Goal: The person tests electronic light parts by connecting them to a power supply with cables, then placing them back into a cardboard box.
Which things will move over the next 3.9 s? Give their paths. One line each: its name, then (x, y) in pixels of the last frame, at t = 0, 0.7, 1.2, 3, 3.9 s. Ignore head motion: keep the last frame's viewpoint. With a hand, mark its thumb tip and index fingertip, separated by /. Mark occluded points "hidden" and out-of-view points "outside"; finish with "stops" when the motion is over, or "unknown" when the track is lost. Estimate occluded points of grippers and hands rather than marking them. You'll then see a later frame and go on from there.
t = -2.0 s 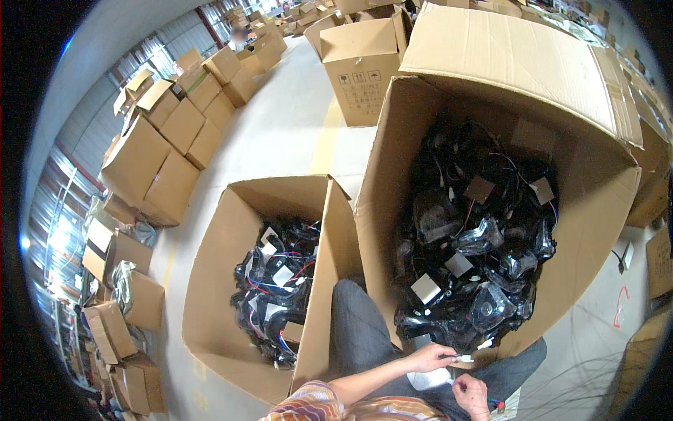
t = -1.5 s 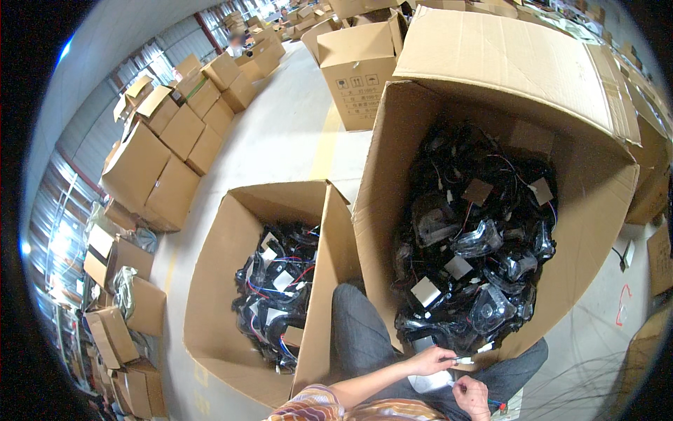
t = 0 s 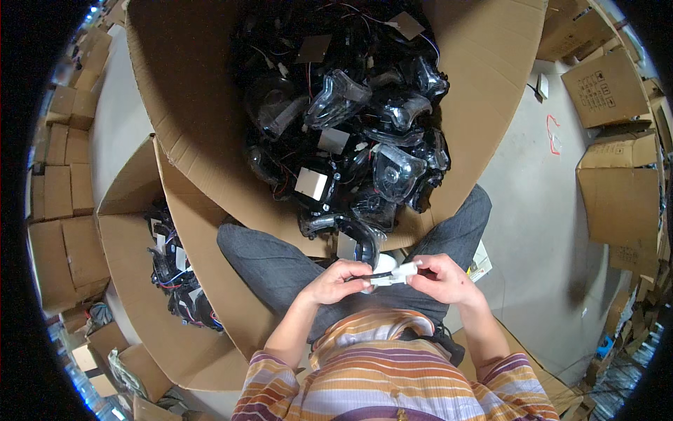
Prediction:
black headlight unit with clear lens and wires: (355, 242) (336, 244) stops
power test cable with white connector: (408, 269) (421, 256) (408, 260) (403, 264) (404, 264)
left hand: (369, 282)/(371, 286) (377, 268)/(386, 258) (370, 255)/(380, 246) (375, 258)/(383, 251) (380, 263)/(386, 258)
right hand: (408, 280)/(407, 279) (428, 259)/(430, 262) (418, 261)/(418, 264) (411, 266)/(413, 269) (412, 266)/(414, 270)

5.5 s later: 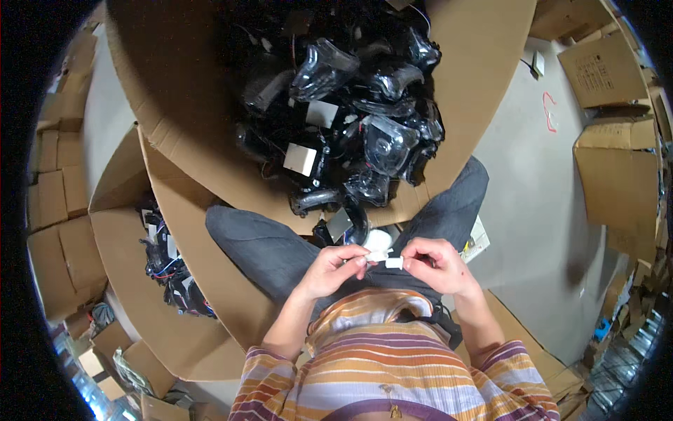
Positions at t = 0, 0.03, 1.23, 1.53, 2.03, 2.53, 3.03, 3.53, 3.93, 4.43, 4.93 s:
black headlight unit with clear lens and wires: (345, 223) (346, 223) (333, 214) (344, 201) (281, 178) (178, 192) (153, 205) stops
black headlight unit with clear lens and wires: (304, 161) (304, 161) (304, 161) (304, 161) (304, 161) (304, 161) (304, 161) (318, 162) (318, 198) (329, 200) (325, 222)
power test cable with white connector: (394, 263) (395, 262) (396, 256) (421, 239) (406, 252) (409, 254) (400, 254) (404, 247) (386, 241) (378, 254) (379, 272)
left hand: (364, 261)/(374, 261) (364, 262)/(374, 262) (364, 250)/(378, 241) (326, 217)/(337, 197) (151, 158)/(173, 112) unknown
right hand: (406, 265)/(404, 265) (407, 264)/(405, 264) (403, 259)/(402, 264) (429, 245)/(429, 249) (416, 256)/(417, 262) (419, 259)/(420, 262) (409, 259)/(411, 262) (413, 252)/(411, 254) (391, 243)/(388, 249) (386, 263)/(383, 264) (389, 275)/(390, 275)

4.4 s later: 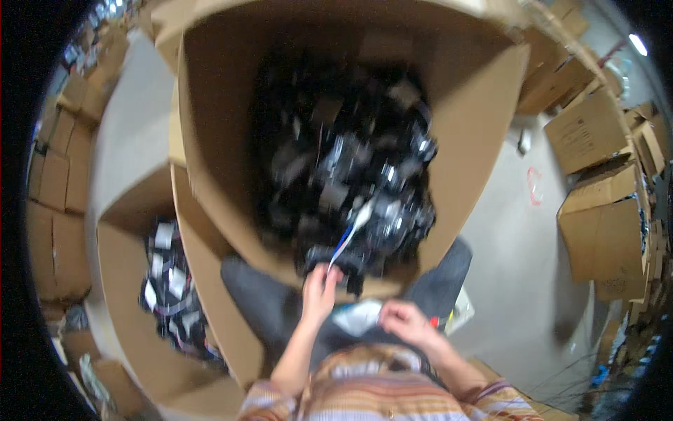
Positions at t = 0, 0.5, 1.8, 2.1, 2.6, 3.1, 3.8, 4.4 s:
black headlight unit with clear lens and wires: (334, 268) (331, 285) (347, 290) (354, 288) (341, 282) (348, 285) (359, 291) (154, 295)
power test cable with white connector: (374, 314) (375, 327) (389, 318) (413, 312) (409, 325) (409, 328) (408, 322) (418, 320)
left hand: (333, 273)/(335, 273) (356, 297)/(361, 288) (369, 324)/(368, 329) (358, 314)/(366, 310) (349, 315)/(354, 310) (353, 319)/(352, 324) (361, 327)/(359, 329) (99, 314)/(90, 304)
right hand: (381, 322)/(378, 322) (384, 330)/(385, 330) (402, 321)/(401, 321) (420, 316)/(419, 316) (418, 324)/(418, 323) (420, 328)/(418, 323) (420, 323)/(421, 322) (428, 320)/(428, 320)

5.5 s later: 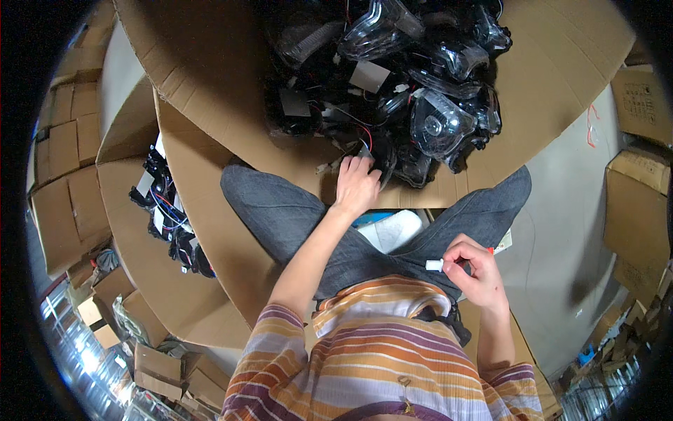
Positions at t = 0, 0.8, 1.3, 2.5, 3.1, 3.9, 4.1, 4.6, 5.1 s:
black headlight unit with clear lens and wires: (372, 156) (375, 156) (363, 149) (388, 157) (388, 157) (371, 151) (372, 150) (367, 150) (356, 164)
power test cable with white connector: (433, 265) (436, 270) (429, 269) (430, 248) (421, 253) (447, 234) (446, 231) (439, 231) (435, 232)
left hand: (379, 181)/(377, 173) (375, 136)/(376, 137) (334, 126)/(334, 119) (352, 268)/(403, 244) (342, 270)/(407, 249) (369, 133)/(358, 131) (372, 127)/(362, 122) (358, 114)/(360, 121) (363, 180)/(370, 183)
right hand: (445, 267)/(446, 264) (448, 272)/(448, 270) (443, 273)/(443, 270) (424, 297)/(420, 264) (420, 296)/(417, 278) (447, 261)/(440, 252) (448, 256)/(441, 249) (442, 254)/(435, 249) (439, 253)/(432, 251)

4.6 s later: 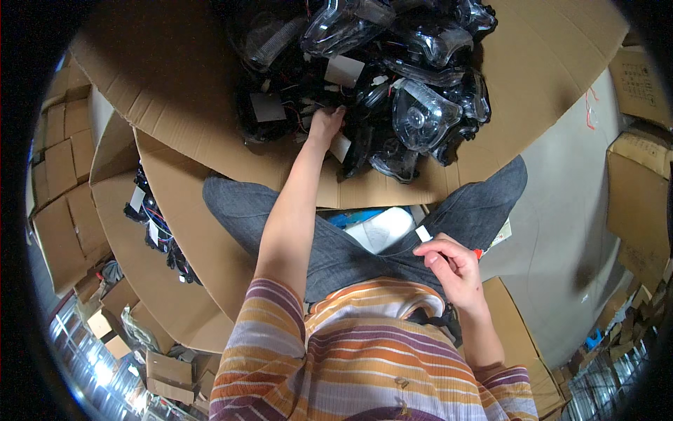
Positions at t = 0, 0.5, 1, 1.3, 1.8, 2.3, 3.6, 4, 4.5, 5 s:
black headlight unit with clear lens and wires: (351, 146) (326, 169) (353, 157) (358, 160) (365, 205) (362, 216) (373, 218) (375, 225) (381, 218) (380, 238)
power test cable with white connector: (423, 234) (419, 235) (419, 247) (413, 256) (404, 273) (414, 290) (431, 278) (416, 288) (429, 290) (375, 301)
left hand: (339, 109)/(342, 117) (338, 184)/(346, 186) (350, 141)/(351, 147) (361, 139)/(351, 138) (363, 190)/(376, 184) (376, 258)/(383, 260) (388, 257)/(396, 254) (386, 265)/(382, 269) (390, 271)/(389, 268) (351, 295)/(348, 296)
right hand: (427, 258)/(419, 254) (424, 257)/(416, 255) (427, 267)/(429, 254) (426, 266)/(426, 258) (420, 275)/(420, 270) (426, 291)/(426, 286) (449, 281)/(450, 280) (428, 291)/(432, 288) (431, 281)/(435, 280) (389, 309)/(389, 305)

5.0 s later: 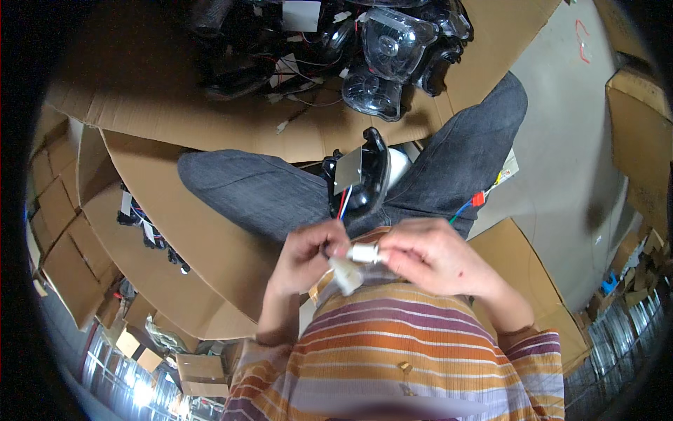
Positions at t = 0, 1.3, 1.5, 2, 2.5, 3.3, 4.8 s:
black headlight unit with clear lens and wires: (357, 174) (304, 205) (313, 194) (310, 190) (315, 190) (307, 181) (287, 79)
power test cable with white connector: (368, 254) (324, 304) (334, 308) (356, 303) (357, 287) (365, 284) (529, 168)
left hand: (341, 251)/(339, 253) (334, 295)/(340, 286) (318, 289)/(331, 287) (309, 287)/(317, 282) (312, 289)/(319, 282) (340, 279)/(352, 271) (263, 96)/(263, 87)
right hand: (386, 262)/(386, 257) (343, 309)/(339, 301) (353, 306)/(350, 301) (374, 305)/(376, 304) (378, 288)/(382, 286) (383, 284)/(378, 276) (529, 160)/(524, 162)

